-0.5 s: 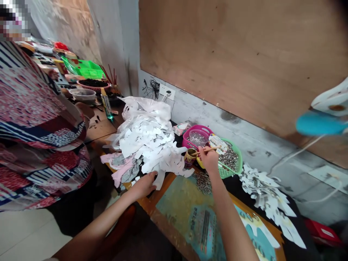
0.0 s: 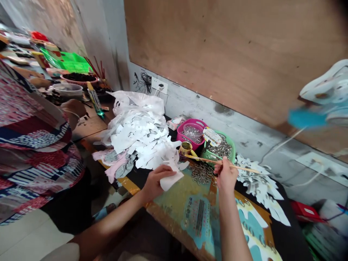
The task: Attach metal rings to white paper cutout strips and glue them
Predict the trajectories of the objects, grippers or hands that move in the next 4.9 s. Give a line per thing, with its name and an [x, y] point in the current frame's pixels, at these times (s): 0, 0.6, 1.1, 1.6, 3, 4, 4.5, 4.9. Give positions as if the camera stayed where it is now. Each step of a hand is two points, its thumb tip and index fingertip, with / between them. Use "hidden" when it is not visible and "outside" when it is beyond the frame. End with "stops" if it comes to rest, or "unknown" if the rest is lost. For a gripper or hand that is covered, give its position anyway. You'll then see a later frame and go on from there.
wooden glue brush: [220, 163] [221, 206] [217, 186] [227, 159] [201, 203] [193, 227] [198, 234] [204, 224]
white notched paper strip: [171, 178] [180, 204] [179, 197] stops
left hand: [174, 183]/[176, 176] [169, 201]/[176, 198] [176, 197]/[176, 176] [175, 198]/[176, 176] [176, 199]/[174, 173] [177, 217]/[176, 188] [177, 219]/[174, 187] [176, 219]/[174, 188]
right hand: [226, 156]/[221, 163] [221, 198]/[216, 201] [231, 188]/[223, 188] [236, 163]/[233, 158] [199, 199]/[197, 195] [189, 218]/[185, 209] [192, 225]/[188, 216] [198, 211]/[193, 212]

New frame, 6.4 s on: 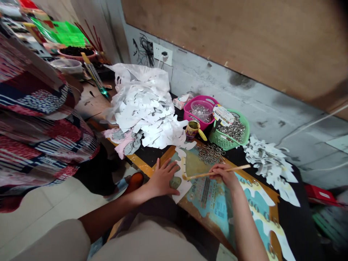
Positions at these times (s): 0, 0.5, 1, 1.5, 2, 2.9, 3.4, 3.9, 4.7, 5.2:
wooden glue brush: [216, 173] [239, 130] [232, 147] [226, 161] [213, 161] [214, 164] [211, 163] [207, 172] [208, 175] [214, 159]
left hand: [179, 194]/[181, 168] [179, 182]/[179, 165] [178, 163]/[181, 154] [178, 163]/[180, 152] stops
right hand: [215, 170]/[213, 172] [233, 124]/[234, 130] unknown

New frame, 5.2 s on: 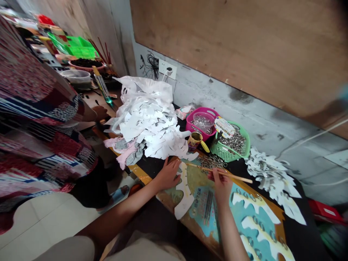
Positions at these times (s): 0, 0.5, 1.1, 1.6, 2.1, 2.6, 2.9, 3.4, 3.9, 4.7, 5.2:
wooden glue brush: [217, 173] [218, 172] [215, 170] [216, 172] [218, 174] [214, 177] [216, 180] [217, 183] [216, 164] [216, 134] [233, 168]
left hand: [179, 175]/[182, 163] [179, 175]/[183, 163] [179, 175]/[183, 163] [179, 175]/[183, 162] [179, 175]/[182, 162] [179, 175]/[183, 162] [179, 175]/[183, 162] [180, 174]/[183, 163] [182, 209]/[183, 187] stops
right hand: [215, 169]/[214, 170] [213, 169]/[213, 169] [214, 168]/[213, 170] [215, 169]/[214, 172] [217, 171]/[216, 174] [214, 173]/[214, 176] [216, 175]/[215, 178] [217, 179]/[215, 182] unknown

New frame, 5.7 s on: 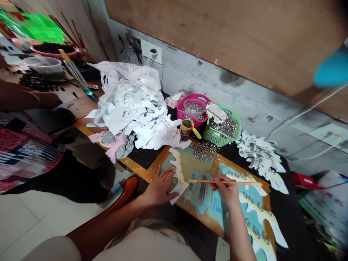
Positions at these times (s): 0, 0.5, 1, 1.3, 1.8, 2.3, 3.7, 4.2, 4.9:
wooden glue brush: [220, 182] [218, 177] [217, 174] [215, 174] [219, 182] [216, 184] [226, 143] [229, 189] [228, 195]
right hand: [216, 178]/[214, 180] [215, 174]/[212, 178] [211, 171]/[209, 175] [209, 171]/[206, 174] [210, 179]/[208, 185] [212, 180]/[209, 186] [219, 141]/[220, 145] [216, 184]/[215, 189] [217, 189]/[215, 195]

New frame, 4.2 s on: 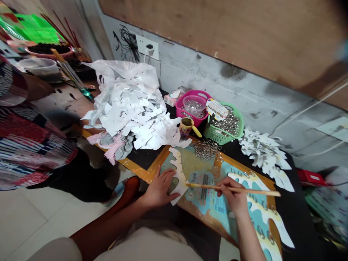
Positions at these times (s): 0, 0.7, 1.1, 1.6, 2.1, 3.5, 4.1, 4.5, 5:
wooden glue brush: [231, 189] [230, 195] [232, 196] [224, 210] [225, 216] [216, 191] [216, 186] [237, 195] [256, 208]
left hand: [178, 193]/[177, 173] [178, 194]/[178, 174] [178, 194]/[178, 174] [178, 194]/[178, 174] [178, 194]/[177, 174] [178, 194]/[177, 174] [178, 195]/[177, 174] [178, 195]/[176, 173] [177, 215]/[179, 194]
right hand: [218, 184]/[217, 189] [219, 189]/[217, 195] [219, 188]/[217, 194] [218, 208]/[214, 203] [219, 214]/[215, 208] [209, 185]/[204, 184] [206, 180]/[202, 181] [226, 189]/[221, 188] [252, 200]/[253, 194]

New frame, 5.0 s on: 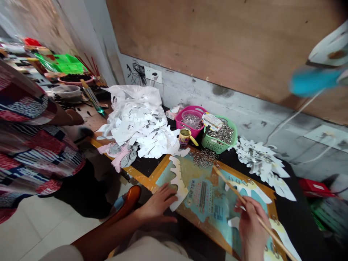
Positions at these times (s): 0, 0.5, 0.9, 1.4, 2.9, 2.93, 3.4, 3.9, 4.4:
wooden glue brush: [250, 210] [207, 129] [216, 133] [207, 167] [211, 171] [211, 171] [209, 171] [210, 174] [212, 175]
left hand: [176, 220]/[178, 200] [175, 188]/[177, 179] [174, 187]/[176, 177] [173, 182]/[175, 173] stops
right hand: [246, 202]/[247, 197] [198, 125]/[200, 133] [210, 127]/[209, 134] [201, 164]/[204, 171] [203, 165]/[206, 174] [203, 165]/[206, 173] [203, 165]/[207, 173] [204, 169]/[208, 176] [206, 174]/[206, 176]

